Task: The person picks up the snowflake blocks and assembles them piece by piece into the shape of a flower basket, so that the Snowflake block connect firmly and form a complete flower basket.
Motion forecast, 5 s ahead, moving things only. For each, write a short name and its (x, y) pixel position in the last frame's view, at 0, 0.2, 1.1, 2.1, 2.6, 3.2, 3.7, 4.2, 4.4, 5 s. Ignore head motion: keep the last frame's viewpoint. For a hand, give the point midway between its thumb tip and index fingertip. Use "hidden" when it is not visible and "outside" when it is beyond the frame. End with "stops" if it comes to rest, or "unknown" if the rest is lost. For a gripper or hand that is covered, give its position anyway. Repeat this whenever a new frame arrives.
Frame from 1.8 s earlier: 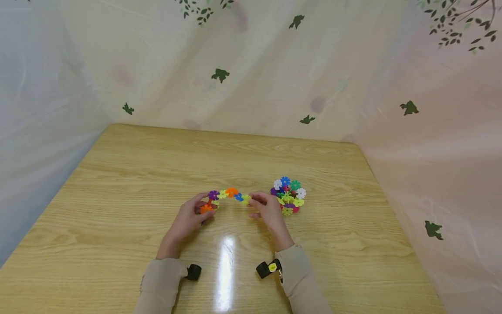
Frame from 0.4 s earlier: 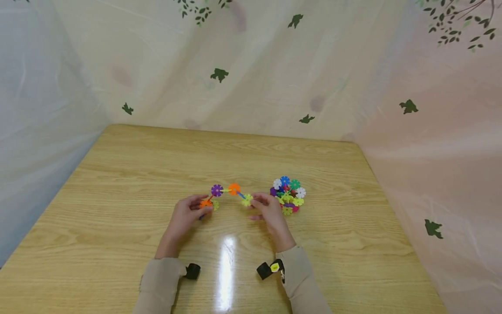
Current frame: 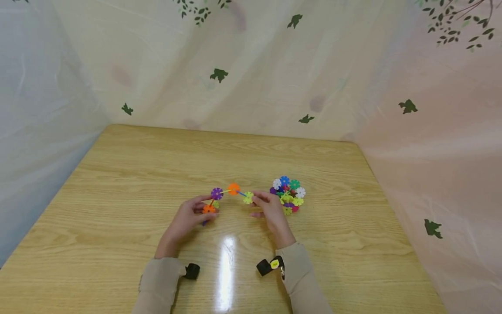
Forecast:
multicolored snowflake block arch: (222, 194) (221, 194) (219, 198) (222, 200) (224, 202) (226, 205) (230, 206) (231, 207) (231, 206) (235, 206)
left hand: (216, 206) (217, 206) (215, 207) (219, 208) (222, 211) (217, 216) (218, 217) (218, 211) (217, 209) (223, 209)
right hand: (252, 195) (252, 195) (245, 199) (234, 199) (229, 200) (228, 202) (233, 203) (234, 204) (233, 203) (230, 206)

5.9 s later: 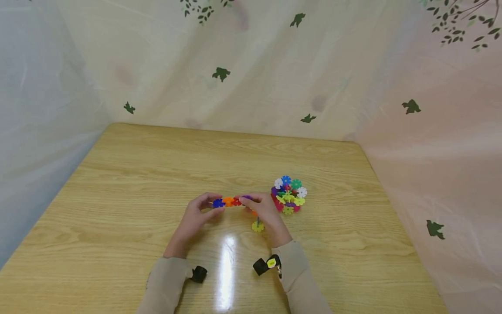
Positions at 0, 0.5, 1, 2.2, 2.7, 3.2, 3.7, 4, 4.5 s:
multicolored snowflake block arch: (240, 201) (241, 201) (238, 201) (236, 191) (239, 188) (237, 183) (241, 183) (243, 183) (244, 188)
left hand: (224, 203) (224, 204) (221, 203) (213, 197) (216, 199) (213, 198) (218, 198) stops
right hand: (239, 197) (242, 197) (239, 198) (240, 192) (244, 189) (246, 187) (250, 185) (252, 185) (249, 190)

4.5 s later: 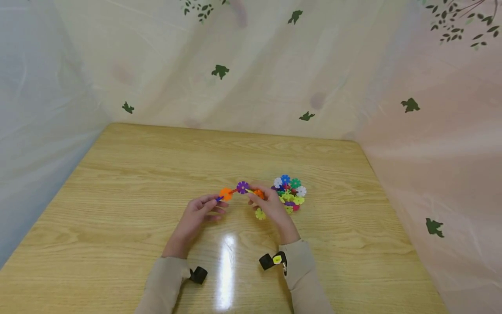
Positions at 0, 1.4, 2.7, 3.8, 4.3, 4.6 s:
multicolored snowflake block arch: (243, 188) (248, 198) stops
left hand: (221, 198) (226, 204) (228, 204) (228, 204) (231, 205) (233, 208)
right hand: (248, 190) (236, 199) stops

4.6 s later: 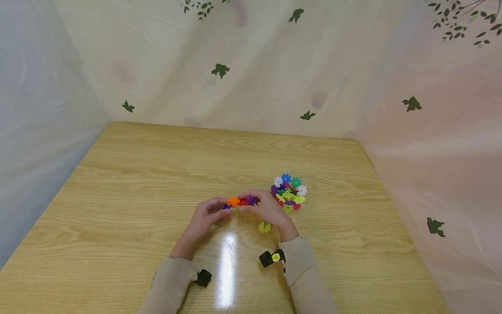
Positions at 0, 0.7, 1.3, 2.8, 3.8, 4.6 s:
multicolored snowflake block arch: (250, 201) (247, 197) (238, 194) (194, 174) (198, 175) (201, 175)
left hand: (233, 207) (233, 209) (225, 205) (188, 191) (191, 191) (194, 191)
right hand: (238, 202) (236, 202) (233, 180) (224, 197) (218, 205) (221, 205)

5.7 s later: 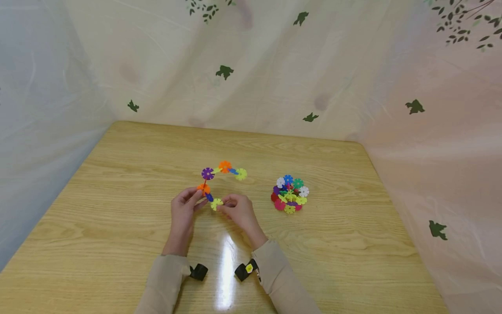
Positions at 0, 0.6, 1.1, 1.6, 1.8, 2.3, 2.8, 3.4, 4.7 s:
multicolored snowflake block arch: (208, 174) (211, 173) (214, 174) (217, 175) (217, 175) (219, 171) (239, 169) (281, 158) (267, 161)
yellow snowflake block: (217, 204) (219, 203) (220, 205) (221, 207) (221, 207) (219, 203) (228, 200) (257, 179) (250, 182)
multicolored snowflake block basket: (289, 194) (289, 194) (289, 194) (289, 194) (289, 194) (289, 194) (289, 194) (289, 194) (270, 188)
left hand: (203, 189) (208, 191) (210, 193) (211, 193) (211, 193) (212, 188) (226, 181) (258, 167) (247, 184)
right hand: (219, 206) (222, 205) (223, 205) (224, 207) (224, 207) (244, 204) (273, 185) (300, 187) (288, 187)

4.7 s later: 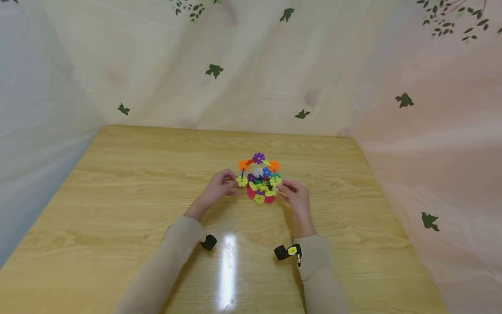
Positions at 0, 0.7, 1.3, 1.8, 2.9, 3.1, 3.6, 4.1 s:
multicolored snowflake block arch: (259, 159) (250, 157) (229, 183) (236, 177) (236, 186) stops
yellow snowflake block: (242, 181) (234, 181) (212, 211) (219, 202) (217, 206) stops
multicolored snowflake block basket: (263, 186) (253, 186) (236, 216) stops
left hand: (239, 182) (230, 184) (208, 213) (214, 203) (213, 209) stops
right hand: (281, 184) (271, 183) (256, 207) (260, 198) (261, 204) (262, 205) stops

